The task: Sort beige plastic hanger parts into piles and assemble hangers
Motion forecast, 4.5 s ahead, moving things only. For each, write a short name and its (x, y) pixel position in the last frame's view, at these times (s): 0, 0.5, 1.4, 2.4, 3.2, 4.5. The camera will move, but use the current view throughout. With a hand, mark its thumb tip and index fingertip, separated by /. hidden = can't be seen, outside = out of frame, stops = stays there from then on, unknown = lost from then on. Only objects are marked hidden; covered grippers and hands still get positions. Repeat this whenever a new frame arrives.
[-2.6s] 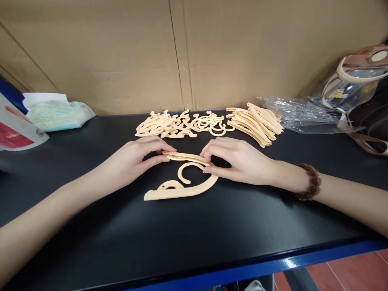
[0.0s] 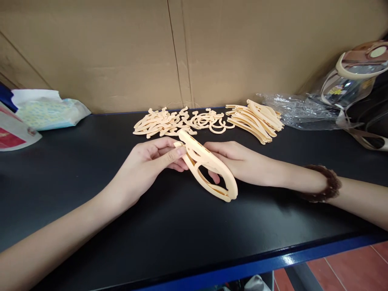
beige folding hanger: (209, 166) (211, 165) (212, 161) (195, 178) (189, 178) hidden
left hand: (190, 148)/(191, 154) (171, 135)/(177, 133) (176, 144)/(175, 141) (191, 167)/(196, 153) (192, 163)/(190, 160) unknown
right hand: (200, 156)/(202, 168) (213, 173)/(198, 156) (205, 168)/(204, 154) (200, 183)/(193, 152) (203, 200)/(192, 152) (229, 132)/(221, 130)

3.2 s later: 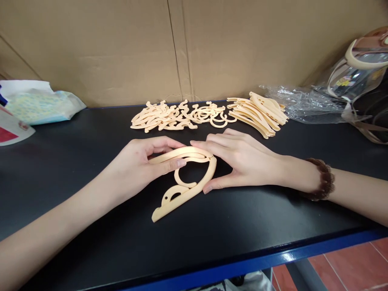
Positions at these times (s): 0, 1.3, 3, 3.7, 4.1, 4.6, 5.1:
beige folding hanger: (189, 173) hidden (83, 138) stops
beige plastic hanger hook: (218, 122) (218, 122) (218, 122) (215, 122) (223, 117) (222, 108) (211, 137)
small curved beige hanger clip: hidden hidden hidden hidden hidden (168, 110) (196, 124)
right hand: (204, 195)/(192, 146) (233, 123)/(224, 122) (269, 91)/(250, 79) (221, 125)/(222, 130) (224, 119)/(223, 126) (220, 121)/(219, 126) (216, 159)/(223, 161)

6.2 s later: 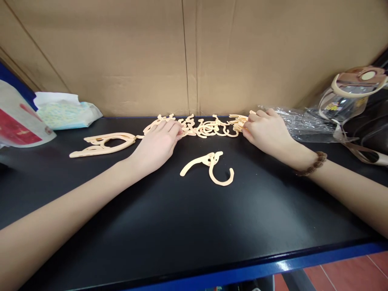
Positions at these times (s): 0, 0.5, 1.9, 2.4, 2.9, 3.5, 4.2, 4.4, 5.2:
small curved beige hanger clip: (181, 129) (177, 127) (204, 176) (204, 176) (204, 176) (204, 176) (203, 176) (203, 176) (219, 148)
pair of long beige hanger arms: hidden hidden (253, 127) (236, 147) (229, 158) (216, 156) stops
left hand: (180, 134)/(181, 134) (176, 118)/(177, 122) (193, 143)/(191, 131) (208, 162)/(209, 158) (210, 162)/(215, 157) (206, 158)/(205, 157) (205, 156)/(204, 155) stops
right hand: (245, 126)/(251, 131) (250, 122)/(250, 127) (250, 131)/(256, 134) (231, 142)/(237, 141) (215, 157)/(221, 157) (214, 161)/(218, 156) (213, 176)/(213, 172) (214, 175)/(215, 174) (222, 141)/(227, 140)

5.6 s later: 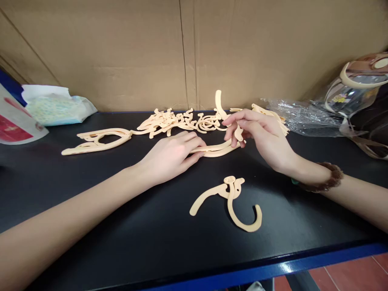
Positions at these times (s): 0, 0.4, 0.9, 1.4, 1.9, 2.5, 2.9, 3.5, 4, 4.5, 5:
small curved beige hanger clip: (226, 117) (218, 142) (205, 155) (203, 180) (199, 172) (198, 174) (199, 166) (195, 171) (206, 143) (208, 137) (214, 143)
left hand: (203, 152)/(203, 152) (202, 152)/(200, 154) (201, 154)/(203, 151) (202, 152)/(202, 152) (204, 152)/(203, 151) (203, 152)/(202, 151) (205, 153)/(203, 152) (203, 153)/(202, 151) (211, 159)/(206, 140) (198, 123)/(203, 142) (206, 144)/(201, 137)
right hand: (238, 121)/(225, 126) (232, 150)/(216, 155) (218, 157)/(212, 142) (213, 170)/(206, 174) (224, 175)/(224, 168) (225, 164)/(223, 164) (223, 151)/(222, 151) (217, 161)/(218, 163) (231, 133)/(230, 132) (230, 134)/(228, 133) (237, 132)/(234, 133)

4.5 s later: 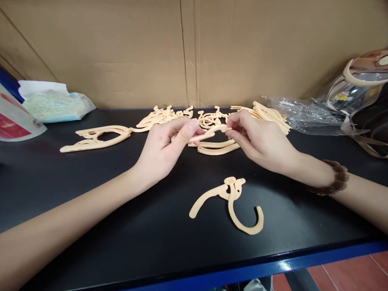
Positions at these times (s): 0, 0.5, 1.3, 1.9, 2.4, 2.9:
small curved beige hanger clip: (213, 192) (213, 192) (213, 192) (204, 189) (220, 145) (229, 117)
small curved beige hanger clip: (208, 134) (215, 140) (211, 146) (204, 138) (203, 148) (206, 168)
left hand: (198, 120)/(203, 139) (207, 142)/(201, 135) (208, 149)/(197, 153) (204, 141)/(192, 146) (212, 152)/(193, 155) (218, 174)/(200, 166)
right hand: (231, 131)/(228, 130) (237, 129)/(235, 130) (226, 150)/(228, 149) (211, 189)/(208, 184) (219, 150)/(218, 149) (232, 121)/(231, 124)

